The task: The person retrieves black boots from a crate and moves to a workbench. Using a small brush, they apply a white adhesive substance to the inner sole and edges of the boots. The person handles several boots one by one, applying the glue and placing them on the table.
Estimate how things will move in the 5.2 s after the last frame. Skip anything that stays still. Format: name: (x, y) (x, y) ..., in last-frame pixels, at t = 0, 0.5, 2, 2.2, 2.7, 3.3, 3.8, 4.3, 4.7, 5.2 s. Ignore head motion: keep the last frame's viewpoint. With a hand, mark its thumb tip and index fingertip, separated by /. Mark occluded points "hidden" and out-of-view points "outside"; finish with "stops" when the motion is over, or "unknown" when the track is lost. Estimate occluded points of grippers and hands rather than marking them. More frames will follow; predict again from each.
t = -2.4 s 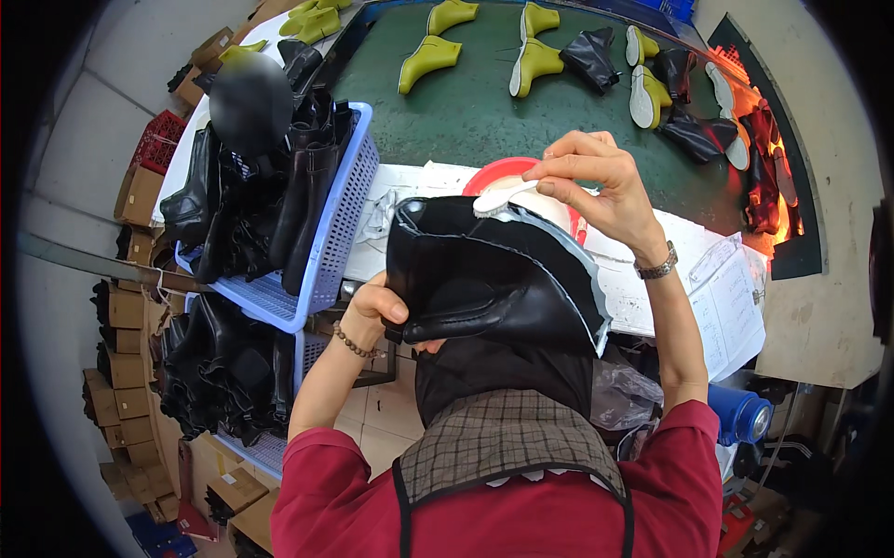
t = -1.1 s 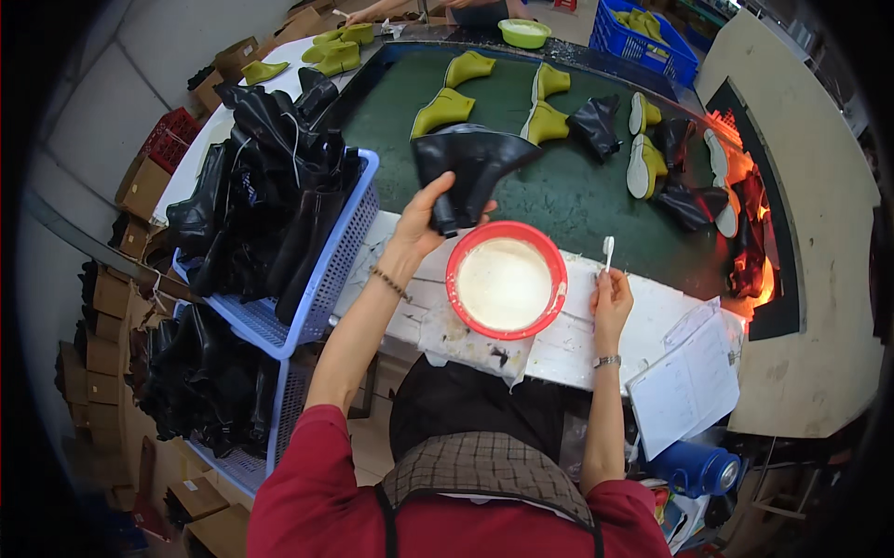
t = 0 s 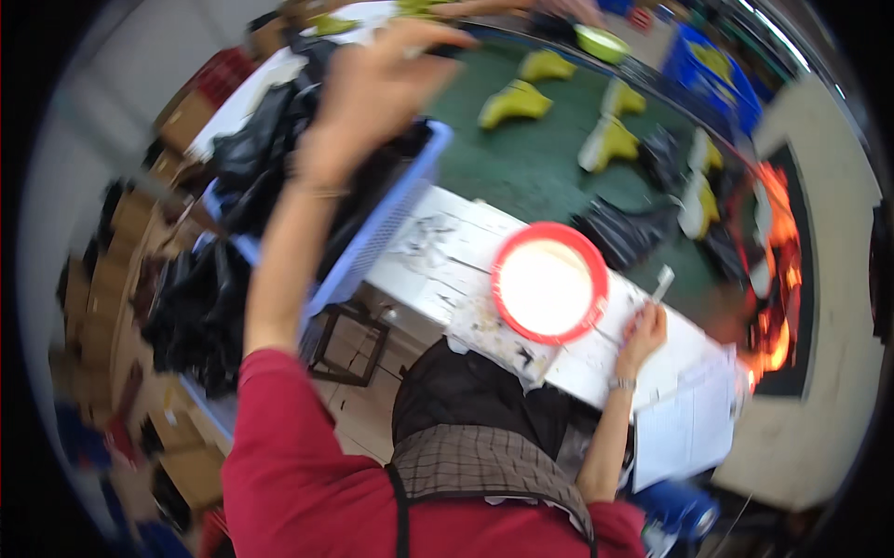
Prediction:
white and purple toothbrush: (657, 293) (631, 233) (674, 271) (671, 269) (671, 268) (676, 268) (719, 347) (637, 296) (585, 299) (597, 308)
black leather boot upper: (626, 230) (626, 230) (631, 218) (624, 219) (625, 215) (634, 216) (650, 228) stops
black leather boot upper: (246, 151) (247, 133) (425, 233) (425, 233) (425, 233) (425, 233) (425, 233) (425, 233) (424, 231) (445, 265)
left hand: (445, 73)/(453, 48) (253, 149)/(249, 119) (659, 215)/(636, 184) (650, 218)/(649, 187) (649, 212)/(674, 197) (661, 215)/(678, 213) (609, 401)/(626, 353) (519, 328)/(523, 301) (448, 254)/(451, 185) (435, 260)/(435, 212)
right hand: (652, 303)/(644, 308) (641, 250)/(631, 251) (659, 274)/(653, 275) (657, 277)/(653, 277) (654, 275)/(652, 275) (658, 274)/(655, 276) (726, 336)/(718, 335) (641, 318)/(647, 302) (593, 306)/(594, 300) (612, 327)/(615, 317)

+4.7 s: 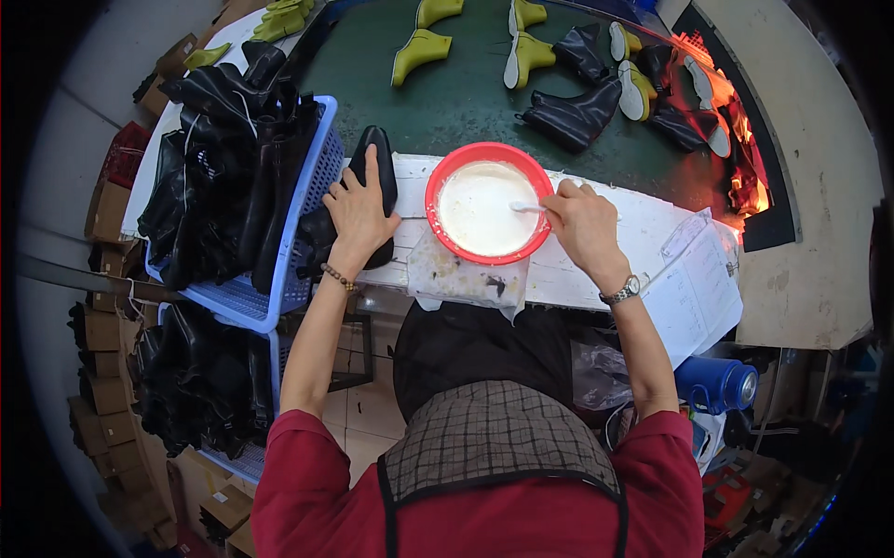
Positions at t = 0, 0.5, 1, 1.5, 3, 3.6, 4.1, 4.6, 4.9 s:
white and purple toothbrush: (539, 208) (555, 212) (499, 206) (499, 191) (528, 144) (534, 181) (532, 180) (519, 173) (498, 237)
black leather boot upper: (358, 202) (382, 221) (420, 292) (418, 281) (421, 200) (443, 205) (427, 191) (409, 153) (341, 141)
left hand: (389, 215)/(367, 148) (369, 219)/(353, 173) (413, 270)/(409, 262) (398, 260)/(400, 246) (448, 284)/(390, 221) (426, 293)/(397, 210) (425, 288)/(385, 208) (425, 245)/(373, 175) (402, 239)/(352, 189)
right hand: (549, 212)/(549, 206) (576, 226)/(576, 215) (528, 208)/(524, 192) (529, 196)/(526, 179) (478, 165)/(481, 167) (552, 191)/(555, 179) (553, 197)/(553, 181) (543, 187)/(546, 166) (522, 242)/(523, 219)

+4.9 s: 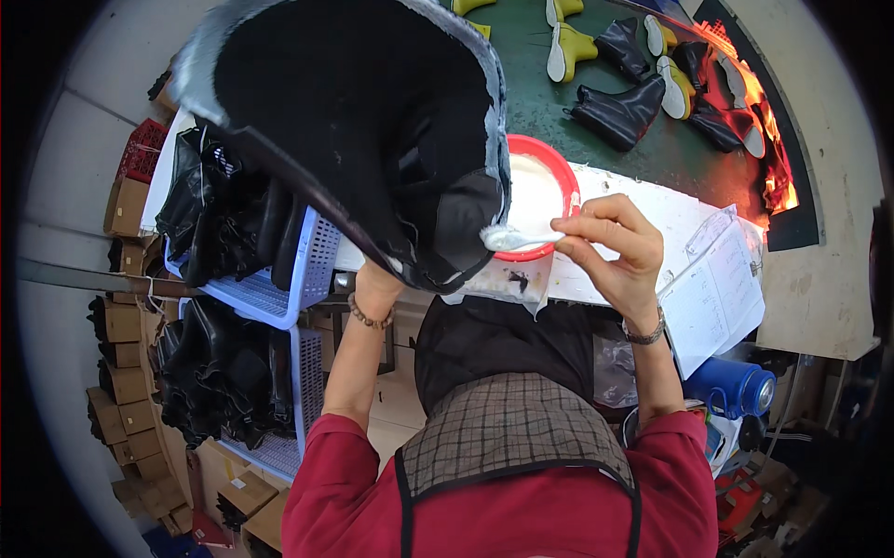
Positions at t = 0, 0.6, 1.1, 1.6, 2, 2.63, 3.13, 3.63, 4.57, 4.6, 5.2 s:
white and purple toothbrush: (535, 239) (556, 190) (541, 188) (529, 190) (485, 181) (622, 178) (619, 178) (616, 174) (608, 169) (607, 169) (568, 182)
black leather boot upper: (366, 133) (376, 141) (425, 256) (451, 259) (494, 286) (489, 77) (499, 67) (508, 76) stops
black leather boot upper: hidden hidden hidden hidden hidden (173, 203) (173, 203) (169, 221) (87, 135) (84, 128) (406, 264)
left hand: (431, 234)/(379, 184) (407, 221)/(337, 159) (345, 318)/(369, 266) (362, 319)/(393, 262) (401, 327)/(454, 272) (491, 116)/(476, 63) (499, 103)/(499, 70) (187, 157)/(168, 150) (66, 128)/(62, 147) (64, 121)/(61, 134) (398, 242)/(387, 218)
right hand: (559, 244)/(562, 221) (573, 207)/(573, 196) (561, 194)/(562, 178) (554, 196)/(554, 184) (525, 180)/(522, 162) (620, 192)/(613, 197) (619, 192)/(615, 194) (617, 186)/(611, 208) (612, 186)/(600, 200) (612, 186)/(599, 200) (583, 198)/(579, 186)

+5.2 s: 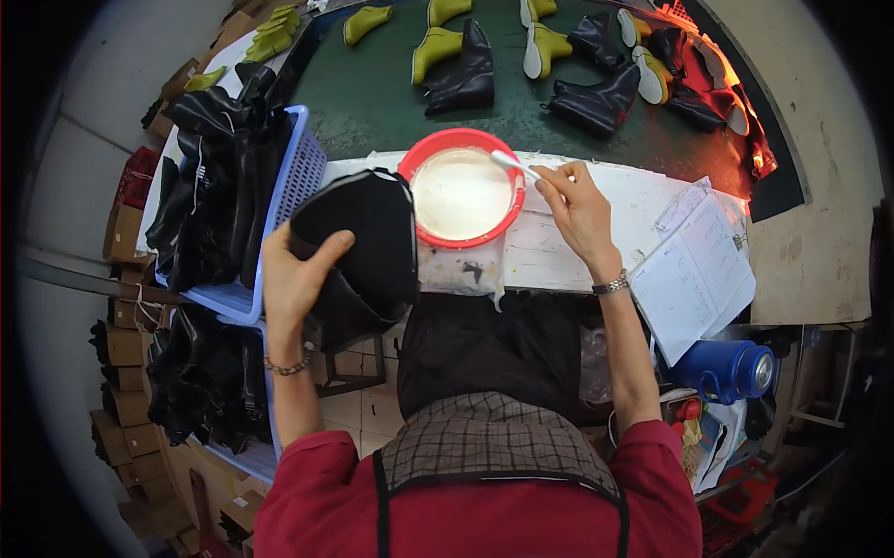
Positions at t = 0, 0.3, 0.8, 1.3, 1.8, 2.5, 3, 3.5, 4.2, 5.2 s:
white and purple toothbrush: (525, 169) (506, 193) (453, 200) (447, 181) (469, 175) (522, 184) (471, 197) (478, 144) (462, 221) (473, 167)
black leather boot upper: (356, 255) (366, 247) (372, 272) (370, 261) (343, 218) (348, 218) (363, 208) (382, 211) (369, 154) (350, 238)
left hand: (347, 235)/(338, 214) (358, 234)/(353, 216) (362, 253)/(363, 233) (363, 237)/(360, 215) (331, 196)/(320, 181) (341, 275)/(318, 221) (340, 280)/(316, 224) (370, 283)/(309, 235) (331, 230)/(300, 194) (308, 276)/(304, 249)
right hand: (541, 184)/(538, 173) (519, 188)/(517, 181) (478, 194)/(474, 179) (472, 179)/(468, 165) (492, 186)/(491, 175) (538, 194)/(542, 188) (492, 202)/(489, 189) (500, 157)/(498, 140) (483, 230)/(482, 208) (496, 174)/(494, 160)

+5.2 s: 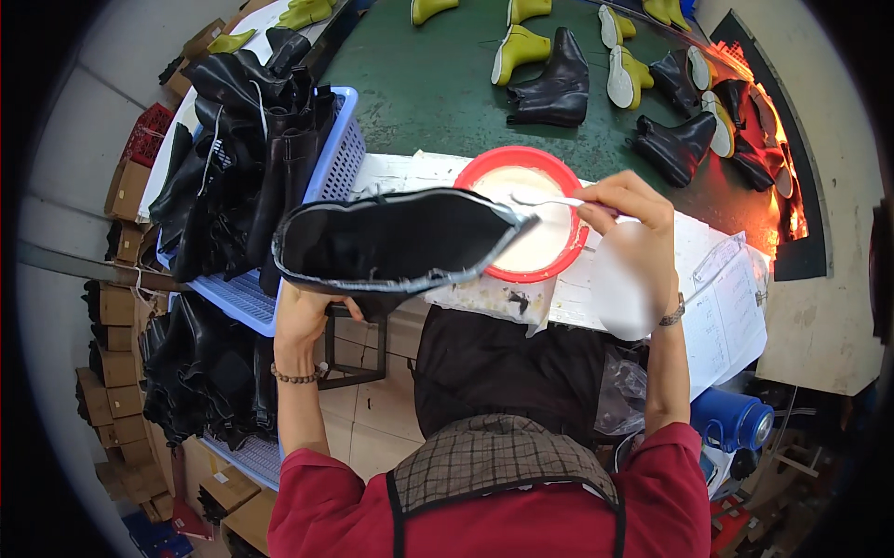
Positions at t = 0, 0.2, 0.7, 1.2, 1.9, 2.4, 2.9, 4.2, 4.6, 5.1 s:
white and purple toothbrush: (556, 199) (540, 206) (534, 217) (553, 225) (507, 219) (624, 158) (621, 174) (507, 199) (434, 224) (412, 227)
black leather boot upper: (395, 248) (406, 256) (450, 291) (474, 288) (520, 306) (464, 83) outside (555, 20) stops
left hand: (344, 287)/(340, 255) (338, 276)/(342, 242) (378, 297)/(366, 231) (404, 299)/(407, 240) (441, 336)/(476, 304) (439, 138)/(438, 140) (537, 14)/(533, 16) (518, 250)/(519, 214) (436, 229)/(445, 223) (438, 245)/(445, 236)
right hand: (579, 213)/(580, 198) (571, 216)/(571, 199) (566, 220)/(567, 204) (581, 228)/(581, 214) (548, 211)/(542, 193) (626, 176)/(622, 180) (629, 184)/(620, 198) (529, 212)/(498, 250) (459, 255)/(451, 247) (442, 247)/(429, 256)

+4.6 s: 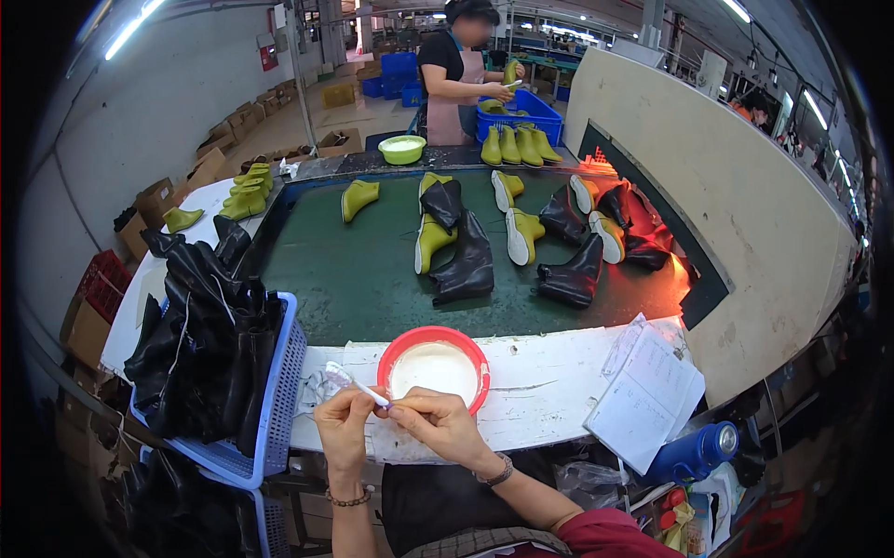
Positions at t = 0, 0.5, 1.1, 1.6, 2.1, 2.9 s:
white and purple toothbrush: (372, 395) (356, 399) (347, 371) (432, 339) (394, 375) (355, 478)
stained white rag: (323, 386) (323, 386) (323, 386) (323, 386) (332, 379) (323, 462)
left hand: (374, 398)/(380, 393) (377, 409)/(382, 403) (347, 387)/(370, 371) (309, 400)/(324, 402) (319, 397)/(312, 379) (284, 415)/(309, 443)
right hand: (393, 413)/(387, 410) (380, 410)/(373, 418) (376, 403)/(371, 417) (447, 380)/(434, 379) (419, 400)/(413, 397) (371, 472)/(391, 496)

